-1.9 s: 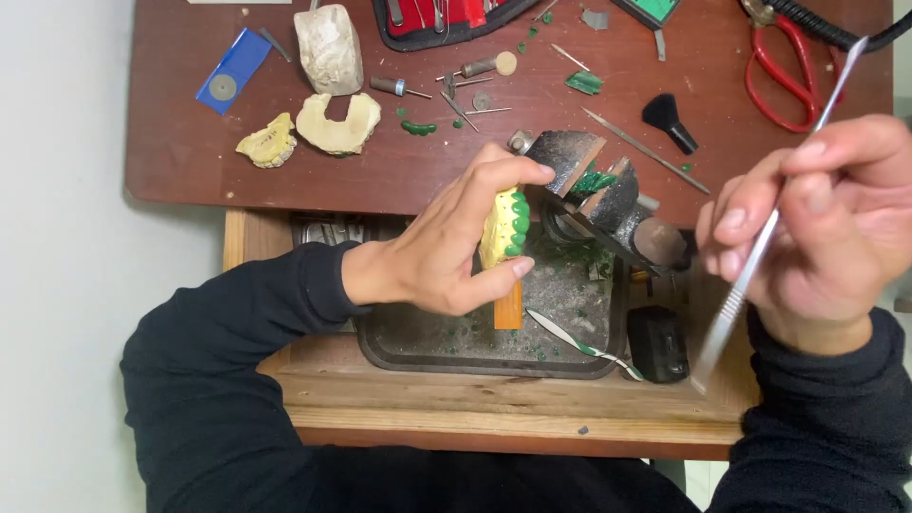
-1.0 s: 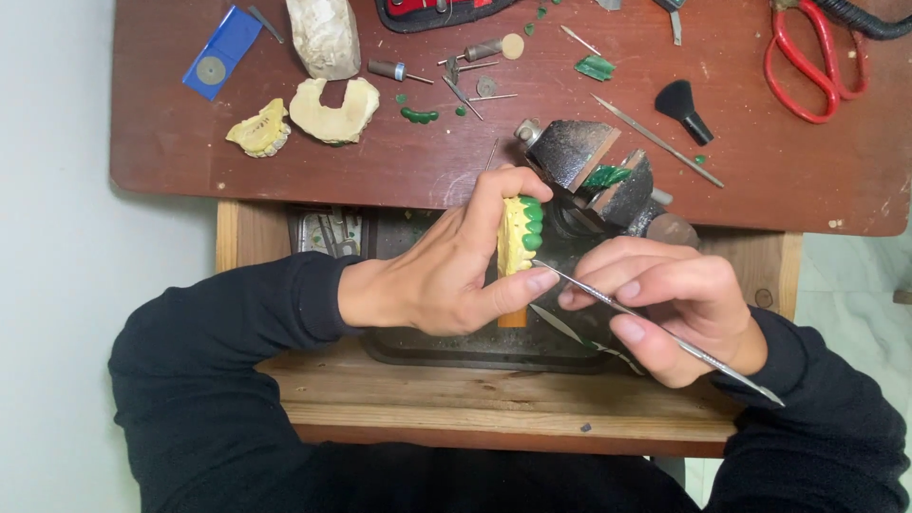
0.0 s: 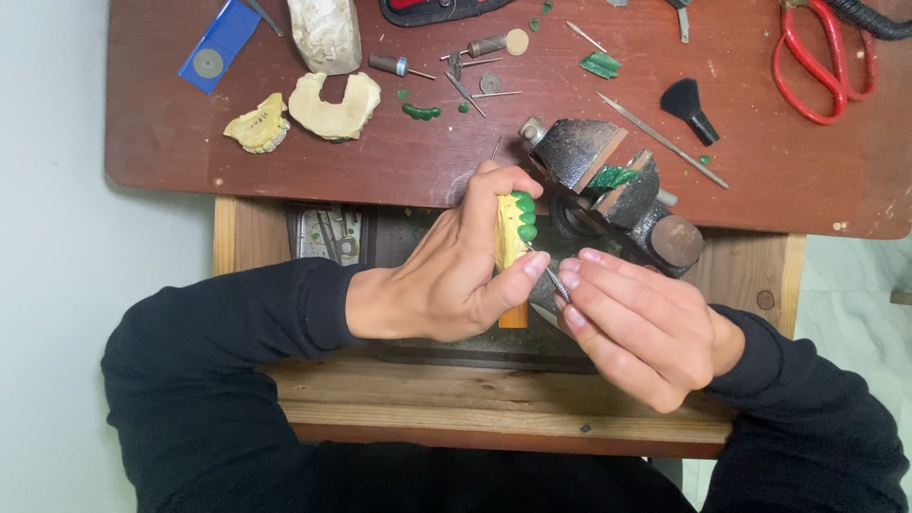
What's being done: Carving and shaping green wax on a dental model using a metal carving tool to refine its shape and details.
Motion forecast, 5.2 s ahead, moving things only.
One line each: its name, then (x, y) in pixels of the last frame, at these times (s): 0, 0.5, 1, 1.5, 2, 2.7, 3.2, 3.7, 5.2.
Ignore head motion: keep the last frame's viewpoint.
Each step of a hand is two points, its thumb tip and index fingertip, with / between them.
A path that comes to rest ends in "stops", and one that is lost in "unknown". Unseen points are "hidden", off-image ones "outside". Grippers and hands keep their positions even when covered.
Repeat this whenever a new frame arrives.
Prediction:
yellow dental model with green wax teeth: (514, 228) (517, 264) (518, 262) (507, 299) (505, 310) (523, 282) (515, 279) (515, 271) (517, 254)
double-ended metal carving tool: (567, 299) (621, 346) (663, 351) (677, 309) (687, 305) (685, 344) (638, 351) (625, 348) (633, 339)
left hand: (535, 259)/(530, 189) (547, 303)/(545, 218) (558, 295)/(547, 220) (529, 297)/(546, 273) (510, 298)/(545, 289) (561, 324)/(541, 247) (537, 287)/(529, 253) (534, 279)/(528, 249) (540, 272)/(524, 228)
right hand: (563, 312)/(575, 313) (599, 347)/(621, 349) (606, 337)/(627, 332) (616, 319)/(647, 298) (619, 323)/(648, 308) (616, 334)/(651, 325) (590, 333)/(609, 335) (584, 331)/(602, 332) (591, 318)/(606, 323)

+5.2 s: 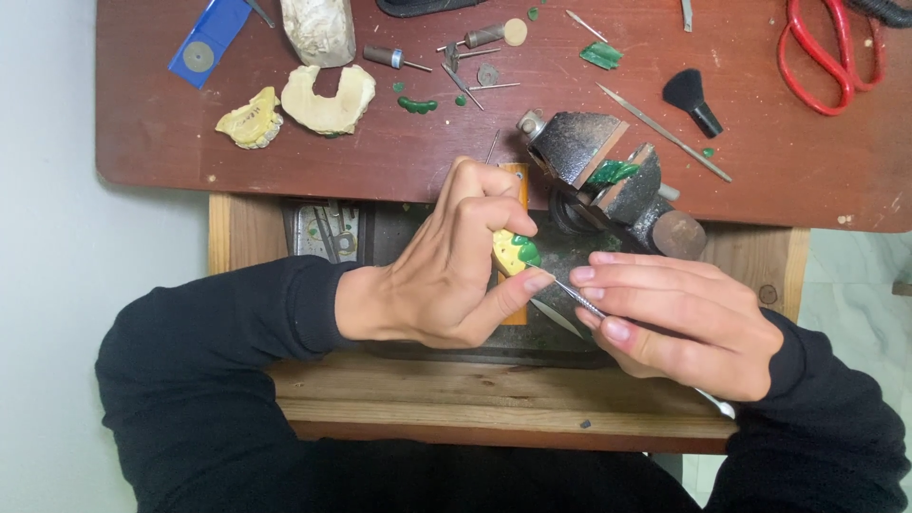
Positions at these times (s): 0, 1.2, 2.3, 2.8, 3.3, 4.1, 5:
yellow dental model with green wax teeth: (514, 252) (511, 246) (516, 247) (515, 240) (514, 243) (516, 240) (542, 284)
double-ended metal carving tool: (633, 338) (621, 338) (642, 349) (603, 328) (663, 338) (586, 310) (659, 302)
left hand: (537, 271)/(521, 225) (537, 276)/(523, 220) (548, 284)/(529, 221) (542, 270)/(526, 210) (549, 289)/(526, 209) (545, 279)/(526, 209) (560, 299)/(555, 245)
right hand: (590, 317)/(605, 322) (605, 339)/(602, 332) (594, 333)/(607, 332) (604, 346)/(600, 338) (616, 324)/(633, 321) (599, 340)/(599, 341) (550, 317)/(651, 315)

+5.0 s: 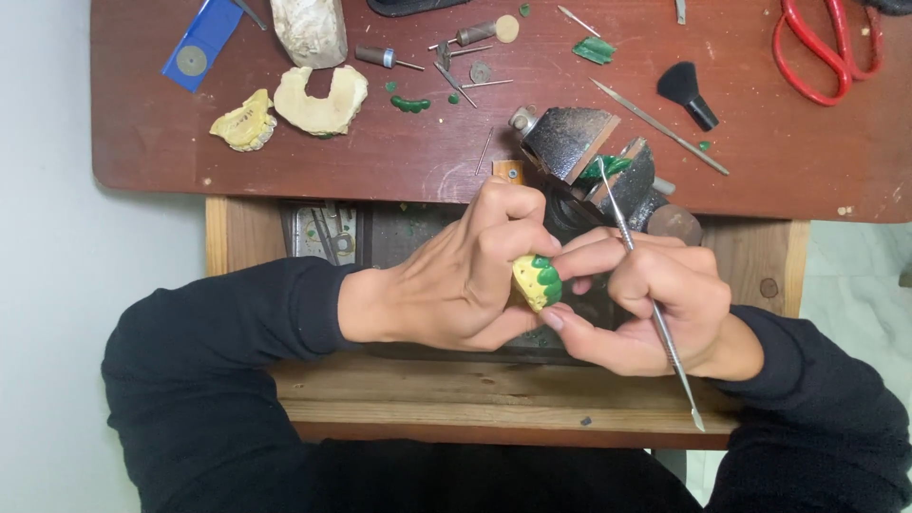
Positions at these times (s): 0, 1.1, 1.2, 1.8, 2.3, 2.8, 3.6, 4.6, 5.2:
double-ended metal carving tool: (653, 296) (622, 293) (622, 293) (621, 294) (643, 294) (638, 296) (632, 290) (631, 296) (635, 297)
left hand: (555, 296)/(548, 241) (535, 282)/(552, 248) (542, 286)/(554, 246) (545, 288)/(555, 248) (544, 286)/(550, 250) (552, 296)/(552, 269) (541, 270)/(562, 278) (546, 280)/(556, 297) (545, 278)/(555, 296)
right hand: (545, 313)/(646, 310) (556, 297)/(605, 310) (555, 299)/(600, 310) (551, 299)/(580, 309) (549, 307)/(625, 306) (550, 303)/(609, 310) (562, 299)/(611, 303) (564, 301)/(581, 308) (570, 299)/(581, 308)

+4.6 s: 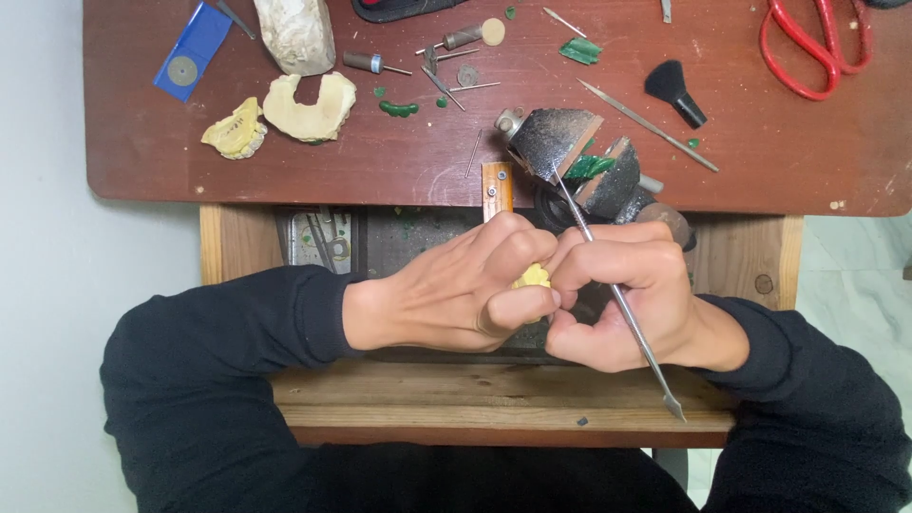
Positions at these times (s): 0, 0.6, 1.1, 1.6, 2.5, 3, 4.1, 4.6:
yellow dental model with green wax teeth: (533, 278) (534, 279) (533, 284) (532, 267) (521, 238) (514, 251) (508, 260) (517, 263)
double-ended metal carving tool: (618, 295) (622, 296) (627, 290) (688, 274) (745, 310) (664, 321) (646, 321) (682, 318)
left hand: (535, 280)/(544, 297) (534, 278)/(542, 297) (538, 285)/(544, 288) (520, 331)/(568, 222) (515, 239)/(529, 164) (510, 238)/(528, 184) (500, 254)/(519, 206) (510, 262)/(531, 206)
right hand: (553, 301)/(568, 308) (558, 300)/(569, 308) (552, 300)/(571, 307) (575, 301)/(652, 293) (713, 288)/(753, 263) (599, 303)/(631, 300) (592, 297)/(623, 305) (630, 306)/(659, 299)

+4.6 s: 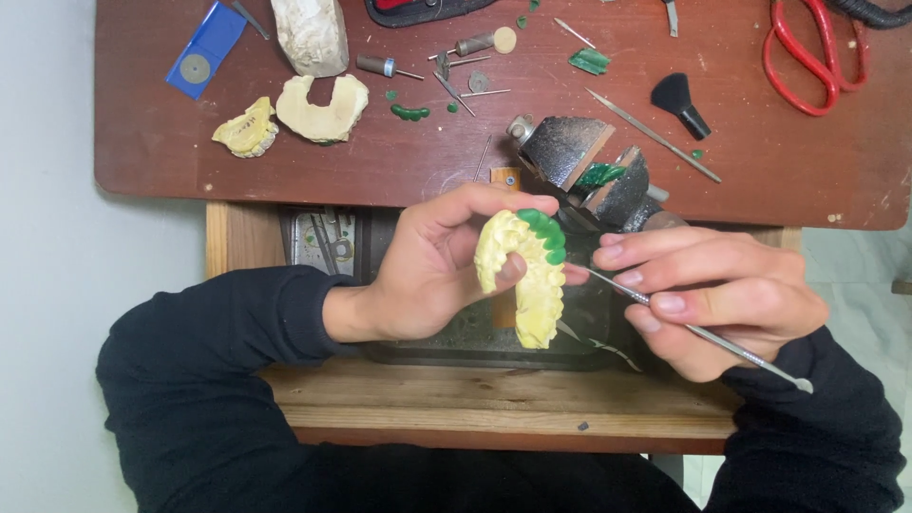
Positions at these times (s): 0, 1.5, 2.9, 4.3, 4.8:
yellow dental model with green wax teeth: (529, 268) (532, 286) (547, 286) stops
double-ended metal carving tool: (690, 325) (695, 316) (655, 345) (672, 341) (671, 346)
left hand: (522, 267)/(544, 212) (530, 267)/(547, 232) (533, 284)/(528, 235) (536, 281)/(523, 234) (533, 278)/(531, 227)
right hand: (638, 312)/(667, 306) (613, 294)/(645, 296) (597, 309)/(612, 312) (602, 308)/(614, 314) (607, 312)/(631, 321)

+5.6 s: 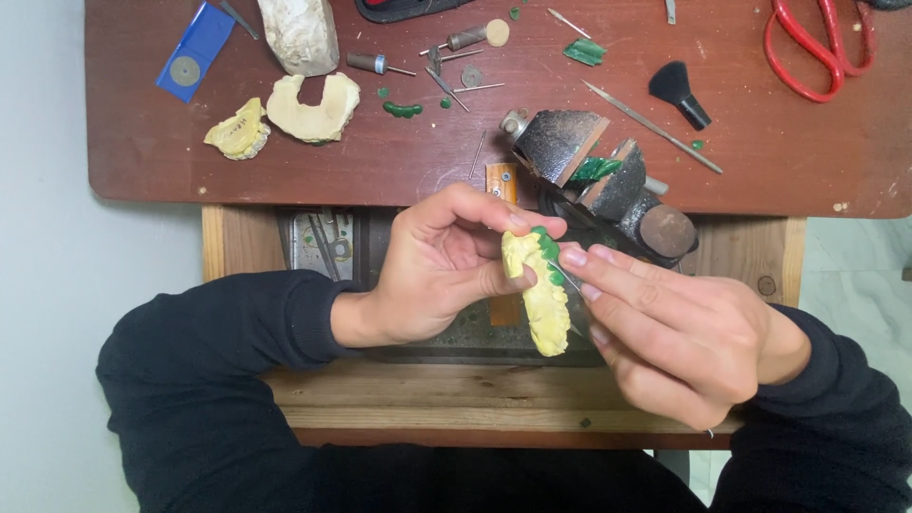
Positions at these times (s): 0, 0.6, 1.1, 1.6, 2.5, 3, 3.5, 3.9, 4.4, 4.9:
yellow dental model with green wax teeth: (539, 285) (530, 285) (524, 283) (521, 282) (528, 290) (534, 280) (537, 276) (535, 277) (531, 281) (539, 292)
double-ended metal carving tool: (579, 288) (703, 327) (712, 302) (708, 307) (717, 285) (701, 338) (649, 356) (663, 350) (670, 355) (650, 349)
left hand: (528, 281)/(518, 235) (529, 269)/(551, 213) (529, 267)/(540, 234) (526, 264)/(547, 235) (535, 273)/(556, 229) (530, 273)/(540, 219) (528, 281)/(528, 224) (523, 279)/(525, 225) (525, 293)/(512, 239) (525, 306)/(503, 255)
right hand: (593, 322)/(626, 347) (601, 303)/(640, 307) (610, 303)/(652, 296) (615, 312)/(642, 303) (634, 295)/(672, 286) (602, 307)/(636, 322) (602, 321)/(606, 317) (608, 321)/(605, 314) (608, 325)/(617, 326) (613, 336)/(604, 296)

